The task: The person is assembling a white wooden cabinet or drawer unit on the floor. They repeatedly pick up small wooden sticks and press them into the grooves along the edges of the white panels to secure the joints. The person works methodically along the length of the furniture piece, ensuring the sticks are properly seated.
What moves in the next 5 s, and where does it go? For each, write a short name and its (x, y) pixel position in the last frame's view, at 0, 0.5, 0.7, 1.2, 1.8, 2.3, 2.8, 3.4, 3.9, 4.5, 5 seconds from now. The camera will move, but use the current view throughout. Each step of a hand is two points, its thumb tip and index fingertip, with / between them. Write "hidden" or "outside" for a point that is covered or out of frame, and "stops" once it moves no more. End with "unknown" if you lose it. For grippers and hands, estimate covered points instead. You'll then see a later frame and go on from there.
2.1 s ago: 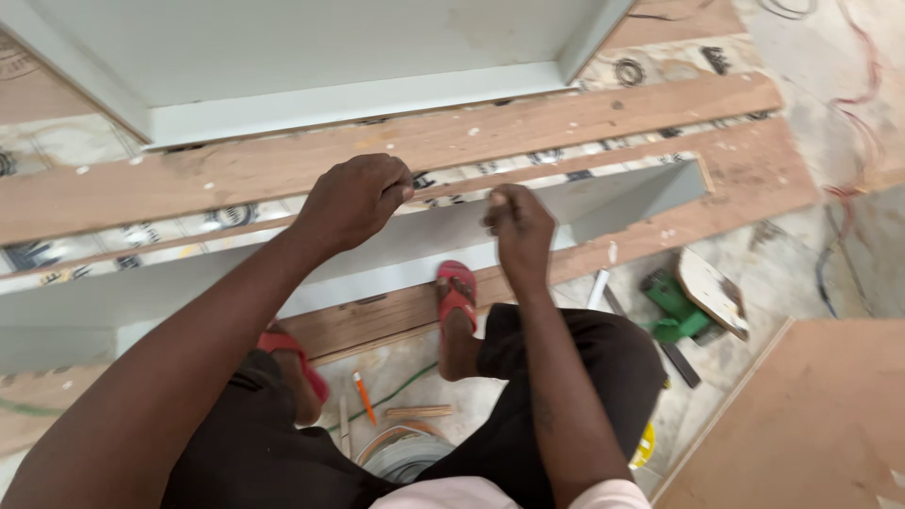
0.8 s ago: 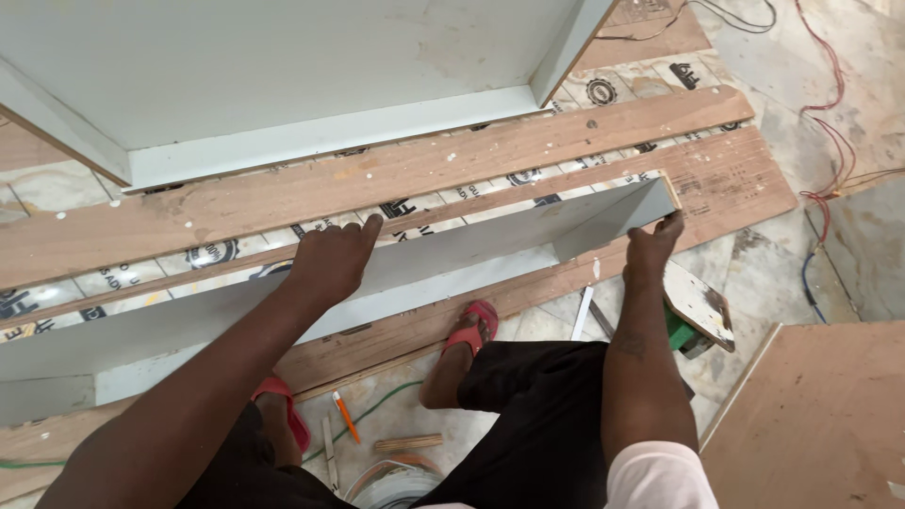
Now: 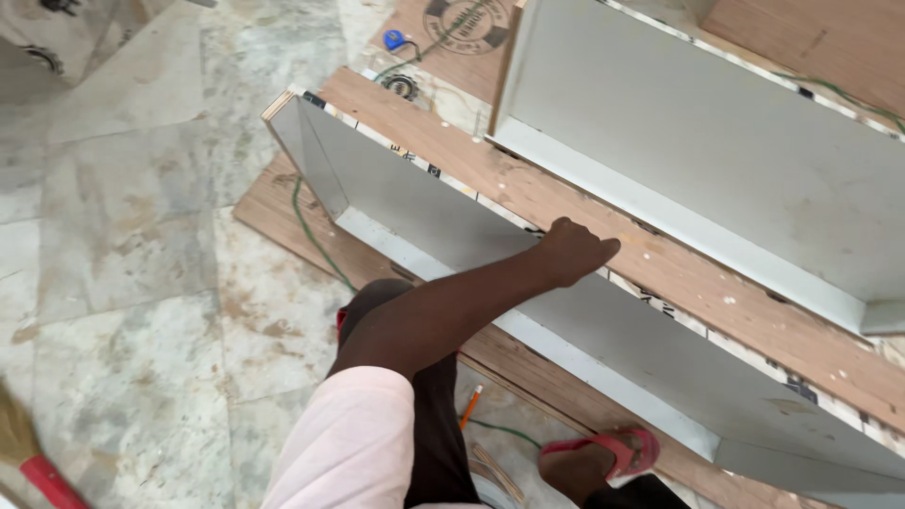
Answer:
long narrow white wooden drawer box: (537, 314) (467, 259) (514, 235) (677, 250) stops
left hand: (581, 261)/(597, 251) (503, 208)/(519, 197) (520, 221)/(553, 183) (846, 324)/(811, 333) (871, 333)/(868, 343) (888, 339)/outside outside (865, 277)/(884, 282) (845, 313)/(854, 299) (832, 310)/(847, 271) (820, 228)/(815, 246)
right hand: (812, 396)/(837, 395) (806, 451)/(812, 457) (849, 466)/(844, 458) outside/(897, 383) outside outside outside (888, 287)/(856, 258) outside/(851, 276) (887, 292)/(843, 275) (853, 290)/(833, 246)

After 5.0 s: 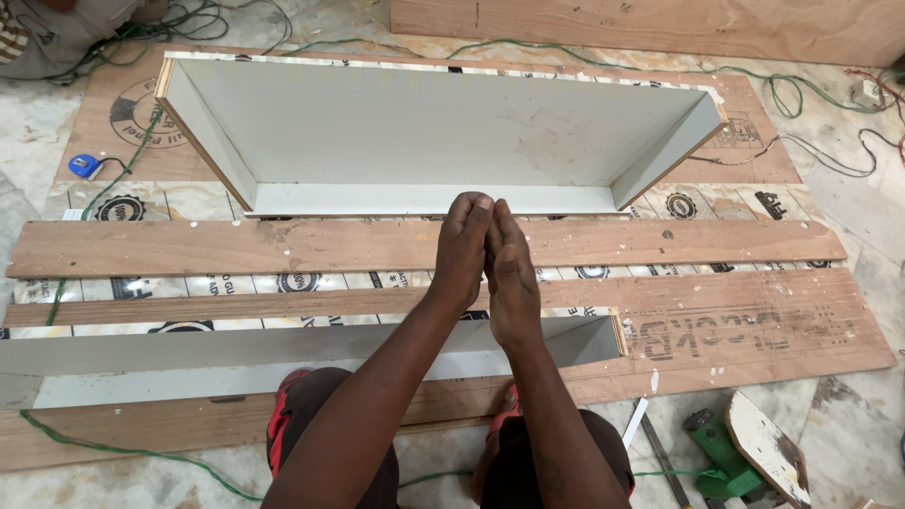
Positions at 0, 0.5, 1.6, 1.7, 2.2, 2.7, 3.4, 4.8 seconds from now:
left hand: (484, 200)/(494, 211) (474, 191)/(492, 202) (524, 233)/(541, 218) (520, 221)/(539, 217) (517, 221)/(523, 233) (515, 228)/(528, 211) (506, 220)/(508, 185) (498, 226)/(513, 186)
right hand: (515, 243)/(504, 205) (527, 235)/(520, 205) (551, 216)/(536, 195) (534, 220)/(532, 195) (517, 238)/(522, 190) (500, 248)/(522, 193) (547, 209)/(533, 208) (546, 208)/(529, 229)

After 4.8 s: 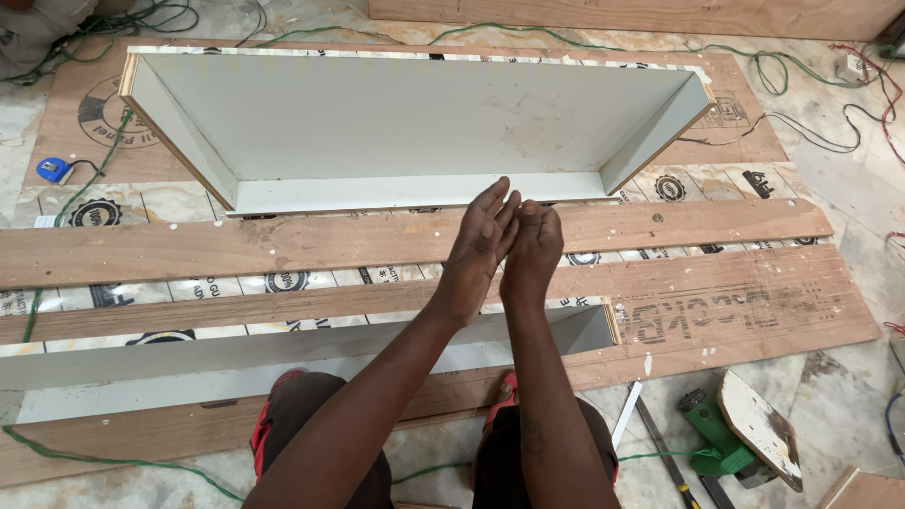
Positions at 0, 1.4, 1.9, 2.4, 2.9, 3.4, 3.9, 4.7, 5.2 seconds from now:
left hand: (486, 223)/(500, 182) (496, 230)/(504, 186) (497, 235)/(522, 202) (468, 204)/(486, 194) (495, 219)/(515, 210) (462, 195)/(482, 206) (434, 179)/(460, 214) (447, 187)/(456, 212) (451, 190)/(481, 183)
right hand: (534, 204)/(519, 225) (534, 192)/(522, 191) (564, 190)/(536, 216) (547, 194)/(535, 211) (545, 200)/(520, 230) (502, 225)/(464, 205) (467, 239)/(444, 211) (452, 263)/(449, 207) (461, 253)/(463, 196)

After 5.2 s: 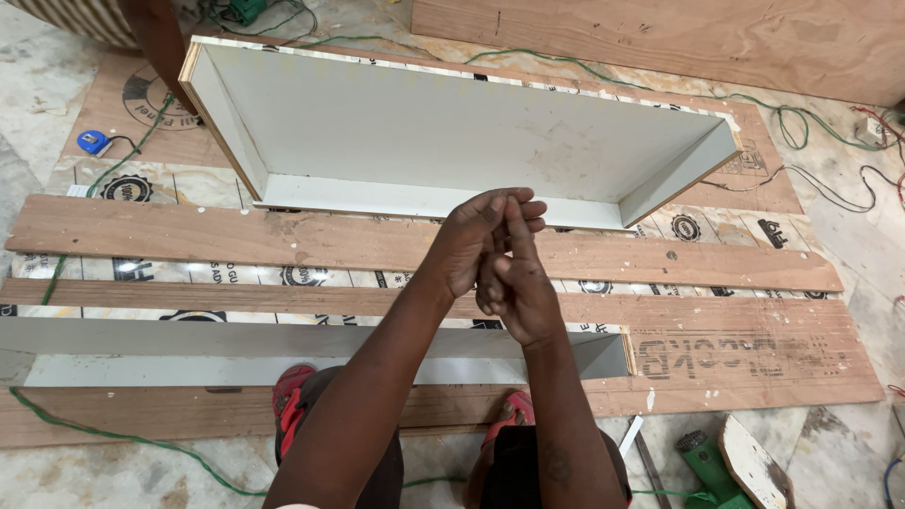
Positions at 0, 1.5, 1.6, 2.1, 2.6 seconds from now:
left hand: (500, 197)/(526, 194) (497, 192)/(517, 206) (494, 190)/(514, 209) (490, 185)/(517, 203) (510, 202)/(527, 203)
right hand: (499, 260)/(506, 204) (485, 266)/(503, 203) (479, 263)/(500, 205) (495, 270)/(497, 215) (497, 267)/(512, 207)

